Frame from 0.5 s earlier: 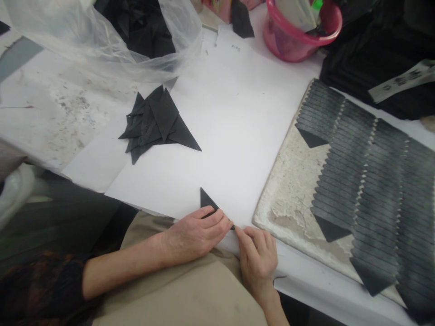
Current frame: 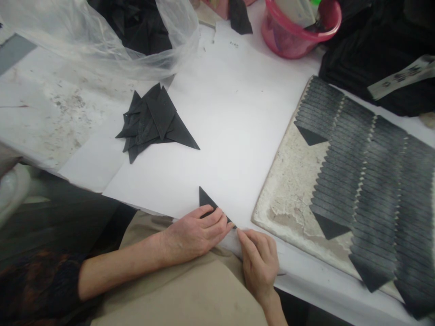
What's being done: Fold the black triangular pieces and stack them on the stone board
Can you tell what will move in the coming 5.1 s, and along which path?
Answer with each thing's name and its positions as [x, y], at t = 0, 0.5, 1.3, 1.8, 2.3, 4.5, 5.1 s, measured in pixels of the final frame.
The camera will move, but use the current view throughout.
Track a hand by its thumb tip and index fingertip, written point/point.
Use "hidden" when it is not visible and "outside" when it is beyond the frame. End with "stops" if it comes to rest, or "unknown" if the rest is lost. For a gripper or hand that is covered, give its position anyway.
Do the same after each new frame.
black triangular piece: [211, 207] [210, 208] [211, 209] [213, 214] [216, 219] [161, 124] [161, 124]
black triangular piece: [311, 135] [311, 135] [311, 135] [311, 135] [311, 135] [345, 125] [224, 221]
left hand: [219, 232]/[234, 226] [218, 233]/[233, 227] [214, 228]/[226, 221] [200, 212]/[214, 206] [216, 216]/[223, 211] [169, 169]/[179, 162] [211, 210]/[213, 211]
right hand: [245, 240]/[239, 232] [243, 240]/[237, 230] [242, 239]/[233, 223] [235, 230]/[236, 225] [234, 229]/[233, 235] [342, 125]/[339, 128] [230, 219]/[232, 204]

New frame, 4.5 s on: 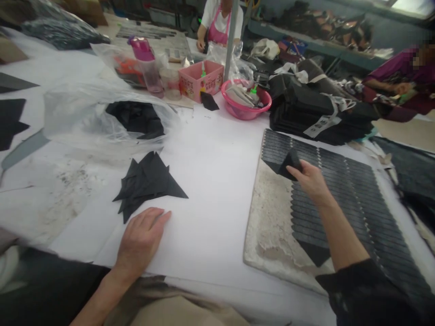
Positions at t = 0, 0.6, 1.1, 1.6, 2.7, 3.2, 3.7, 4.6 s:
black triangular piece: [290, 165] [214, 268] [212, 272] [212, 273] [211, 272] [212, 271] [211, 272] [206, 269]
left hand: [160, 222]/[170, 213] [201, 257]/[203, 258] [203, 255]/[209, 248] [202, 258]/[208, 251] [202, 259]/[207, 250] stops
right hand: [288, 165]/[288, 167] [221, 264]/[221, 246] [224, 265]/[215, 254] [225, 268]/[215, 256] [223, 269]/[213, 256] [223, 269]/[213, 255] [221, 266]/[212, 255] [217, 262]/[208, 252]

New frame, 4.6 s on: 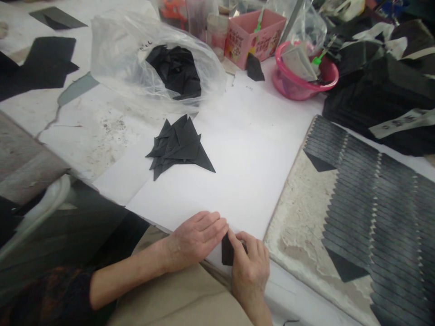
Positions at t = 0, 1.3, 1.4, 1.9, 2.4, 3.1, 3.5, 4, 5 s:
black triangular piece: [229, 248] [231, 250] [231, 250] [227, 242] [229, 243] [229, 240] [229, 239] stops
left hand: [220, 235]/[228, 229] [222, 242]/[230, 235] [223, 244]/[232, 236] [222, 238]/[230, 232] [223, 242]/[233, 234] [228, 249]/[238, 241] [231, 253]/[243, 246] [236, 258]/[244, 252] [235, 262]/[249, 254]
right hand: [237, 244]/[229, 231] [246, 254]/[240, 247] [246, 255]/[240, 248] [239, 245]/[234, 239] [246, 255]/[238, 245] [252, 263]/[244, 253] [254, 265]/[247, 258] [255, 268]/[249, 260] [256, 271]/[251, 263]

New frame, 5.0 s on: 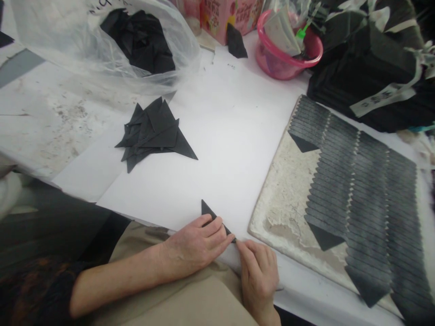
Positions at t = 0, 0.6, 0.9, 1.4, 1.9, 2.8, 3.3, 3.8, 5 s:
black triangular piece: [213, 222] [212, 222] [213, 222] [213, 222] [216, 225] [231, 251] [231, 249] [230, 247] [232, 254]
left hand: [221, 245]/[234, 237] [221, 247]/[235, 240] [222, 246]/[235, 240] [221, 245]/[235, 240] [232, 246]/[238, 237] [248, 256]/[243, 267] [249, 255]/[240, 267] [252, 253]/[249, 262] [257, 251]/[244, 261]
right hand: [242, 252]/[237, 244] [243, 253]/[237, 244] [248, 257]/[241, 248] [242, 248]/[239, 242] [245, 247]/[243, 249] [256, 255]/[250, 257] [256, 254]/[251, 249] [256, 249]/[252, 238] [256, 249]/[255, 255]

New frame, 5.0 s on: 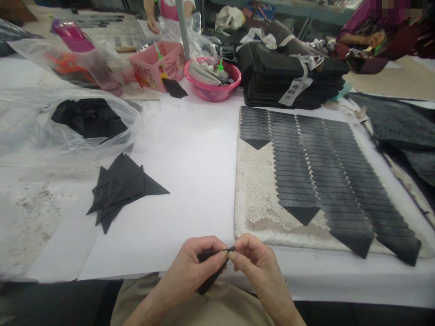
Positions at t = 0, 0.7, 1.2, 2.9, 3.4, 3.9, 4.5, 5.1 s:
black triangular piece: [212, 265] [231, 242] [203, 236] hidden hidden hidden [204, 225] [204, 239]
left hand: [231, 253]/[227, 267] [222, 246]/[233, 236] [220, 255]/[226, 246] unknown
right hand: [230, 251]/[235, 257] [235, 242]/[233, 240] [235, 254]/[233, 255] unknown

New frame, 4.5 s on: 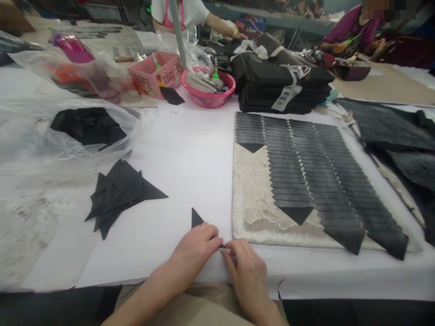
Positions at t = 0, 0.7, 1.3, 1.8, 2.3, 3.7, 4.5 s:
black triangular piece: [202, 227] [203, 241] [216, 260] [218, 265] [219, 266] [222, 265] [220, 260]
left hand: [219, 244]/[221, 243] [220, 250]/[220, 250] [233, 258]/[230, 260] [237, 259]/[232, 263] [238, 259]/[233, 265] [238, 253]/[232, 266] [220, 248]/[214, 259]
right hand: [227, 250]/[227, 252] [230, 254]/[229, 258] [239, 258]/[237, 262] [241, 260]/[240, 268] [243, 259]/[239, 258] [241, 247]/[242, 260] [240, 240]/[238, 255]

